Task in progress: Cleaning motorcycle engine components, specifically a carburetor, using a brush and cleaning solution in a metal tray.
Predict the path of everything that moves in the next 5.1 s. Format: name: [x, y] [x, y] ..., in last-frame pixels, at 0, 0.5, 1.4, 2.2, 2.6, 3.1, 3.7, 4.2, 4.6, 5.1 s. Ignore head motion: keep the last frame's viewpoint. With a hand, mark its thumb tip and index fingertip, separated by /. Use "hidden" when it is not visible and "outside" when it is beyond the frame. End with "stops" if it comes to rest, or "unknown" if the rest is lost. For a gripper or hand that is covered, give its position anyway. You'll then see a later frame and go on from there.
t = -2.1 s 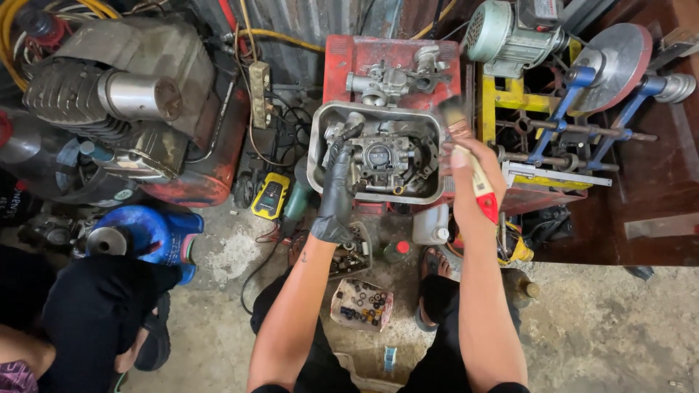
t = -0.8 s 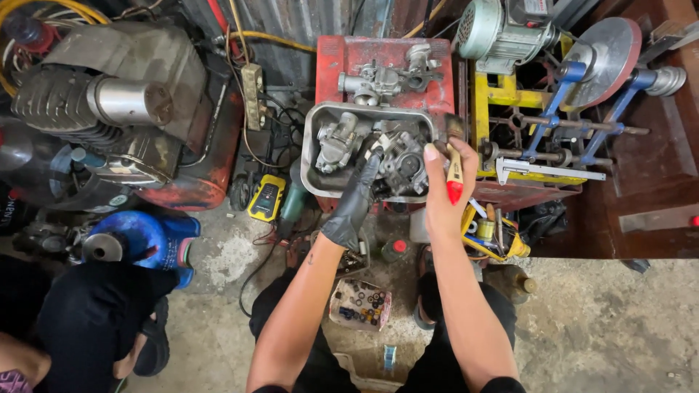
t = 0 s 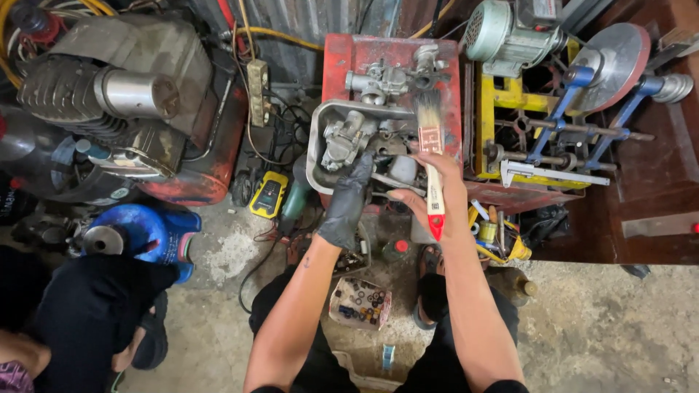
grey metal carburetor body: [395, 175] [405, 173] [425, 185] [401, 184] [421, 182] [420, 186] [416, 189] [414, 187] [421, 193] [417, 195]
paintbrush with red-tipped handle: [433, 166] [449, 166] [453, 165] [437, 160] [451, 160] [452, 169] [452, 172] [450, 169] [432, 168] [433, 170]
left hand: [374, 156]/[375, 159] [373, 167]/[376, 162] [417, 199]/[415, 163] [381, 174]/[385, 163] [396, 178]/[391, 157] [405, 205]/[408, 159] [390, 181]/[394, 172] [407, 191]/[398, 165] [418, 215]/[414, 184] [407, 206]/[399, 193]
right hand: [393, 192]/[427, 153] [451, 154]/[439, 142] [469, 148]/[437, 151] [432, 157]/[430, 143] [460, 149]/[438, 146] [463, 154]/[434, 148] [456, 163]/[441, 160] [451, 156]/[431, 150] [439, 153]/[413, 158] [438, 154]/[411, 158]

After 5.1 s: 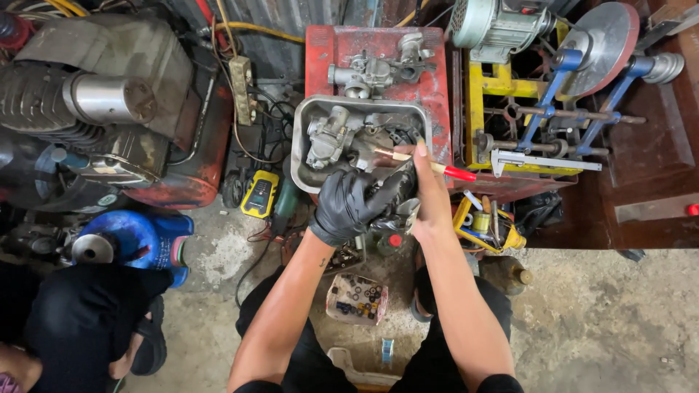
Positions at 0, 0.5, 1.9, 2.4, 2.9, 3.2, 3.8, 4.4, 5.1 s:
grey metal carburetor body: [402, 188] [398, 185] [398, 184] [393, 191] [392, 183] [390, 183] [381, 176] [369, 160] [368, 158]
paintbrush with red-tipped handle: [417, 162] [423, 160] [420, 159] [400, 171] [426, 165] [425, 167] [459, 155] [483, 153] [431, 180]
left hand: [392, 200]/[383, 187] [381, 210]/[381, 160] [391, 210]/[381, 166] [378, 206]/[376, 197] [377, 194]/[379, 158] [358, 180]/[356, 170] [345, 165]/[350, 161] [335, 159]/[331, 150] [337, 149]/[344, 146]
right hand: [421, 145]/[395, 150] [432, 146]/[401, 146] [438, 144]/[397, 151] [415, 154]/[376, 167] [434, 148]/[394, 146] [432, 155]/[403, 149] [463, 140]/[441, 134] [477, 145]/[472, 127] [415, 176]/[412, 164]

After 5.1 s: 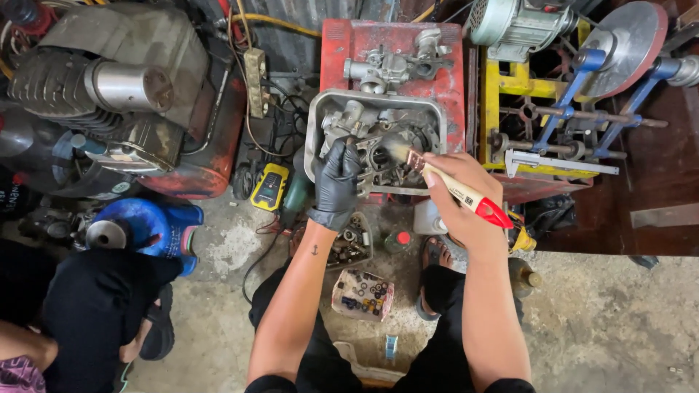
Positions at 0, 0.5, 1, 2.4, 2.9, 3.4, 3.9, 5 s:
grey metal carburetor body: [380, 157] [380, 155] [379, 171] [380, 158] [352, 142] [358, 141] [363, 141] [377, 145]
paintbrush with red-tipped handle: [446, 181] [490, 177] [527, 170] [487, 201] [493, 152] [444, 146] [442, 148] [453, 152]
left hand: [349, 147]/[357, 145] [348, 155]/[356, 151] [351, 188]/[358, 174] [370, 173]/[374, 162] [324, 146]/[334, 163] [316, 141]/[323, 139] [325, 126]/[328, 125] [335, 129]/[342, 135]
right hand: [429, 177]/[426, 164] [473, 161]/[472, 151] [530, 160]/[528, 158] [464, 182]/[466, 191] [481, 145]/[486, 137] [445, 139]/[456, 132] [482, 147]/[484, 162] [466, 163]/[477, 159]

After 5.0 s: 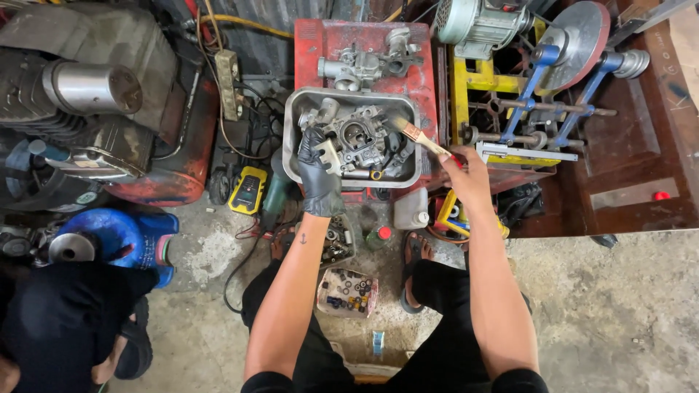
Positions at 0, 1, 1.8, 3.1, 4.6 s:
grey metal carburetor body: [355, 139] [354, 140] [367, 145] stops
paintbrush with red-tipped handle: [428, 143] [373, 122] stops
clear plastic bottle with red cap and green liquid: [378, 237] [378, 237] [378, 237] [382, 236] [458, 148]
left hand: [312, 124]/[320, 129] [314, 123]/[321, 129] [328, 135]/[338, 140] [332, 137]/[336, 135] [336, 137]/[339, 132]
right hand: [441, 154]/[451, 150] [444, 147]/[448, 143] [388, 262]/[397, 225] [370, 250]/[380, 225] [418, 166]/[420, 119]

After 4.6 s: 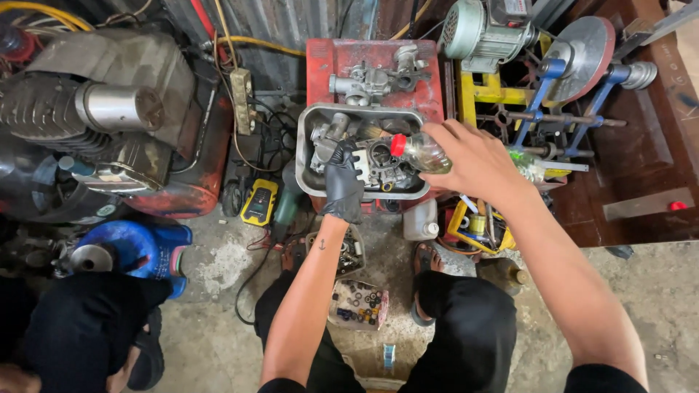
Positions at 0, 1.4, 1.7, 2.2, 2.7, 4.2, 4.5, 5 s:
grey metal carburetor body: [379, 159] [389, 164] [389, 164] [391, 166] [392, 169] [388, 161] stops
clear plastic bottle with red cap and green liquid: [464, 158] [473, 138] [475, 135] [468, 135] [467, 139] [476, 139] [445, 131] [470, 198]
left hand: [345, 150]/[348, 145] [353, 144]/[360, 143] [351, 142]/[359, 144] [354, 141]/[361, 141] [357, 139]/[363, 134] stops
right hand: [426, 176]/[427, 131] [432, 164]/[417, 121] [432, 162]/[416, 120] [428, 165]/[413, 122] [423, 170]/[406, 127] [431, 163]/[426, 120] [434, 161]/[445, 107] [447, 212]/[471, 164]

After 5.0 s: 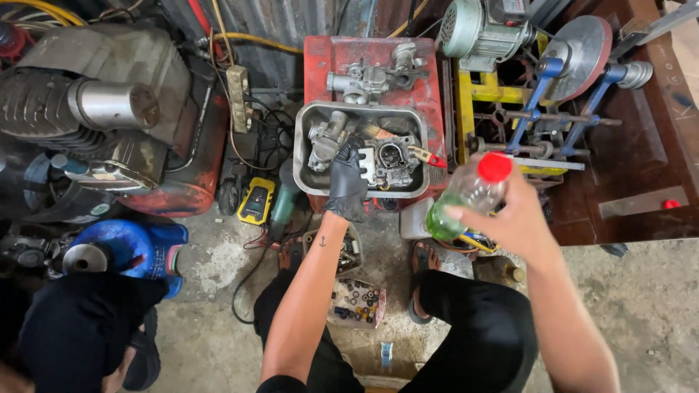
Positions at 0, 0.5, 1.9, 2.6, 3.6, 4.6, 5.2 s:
grey metal carburetor body: [388, 159] [387, 156] [382, 155] [379, 153] [373, 153] stops
paintbrush with red-tipped handle: [405, 146] [405, 146] [405, 146] [409, 148] [412, 128] [447, 153] [455, 151]
clear plastic bottle with red cap and green liquid: [467, 199] [407, 253] [385, 247] stops
left hand: [349, 137]/[356, 134] [352, 143]/[360, 140] [348, 149]/[352, 140] [346, 146]/[349, 133] [338, 142]/[346, 142] stops
right hand: [444, 213]/[468, 164] [393, 256]/[414, 231] [390, 257]/[397, 232] [425, 171]/[438, 153] [418, 132]/[415, 125] [459, 146]/[460, 144] [462, 143]/[464, 142]

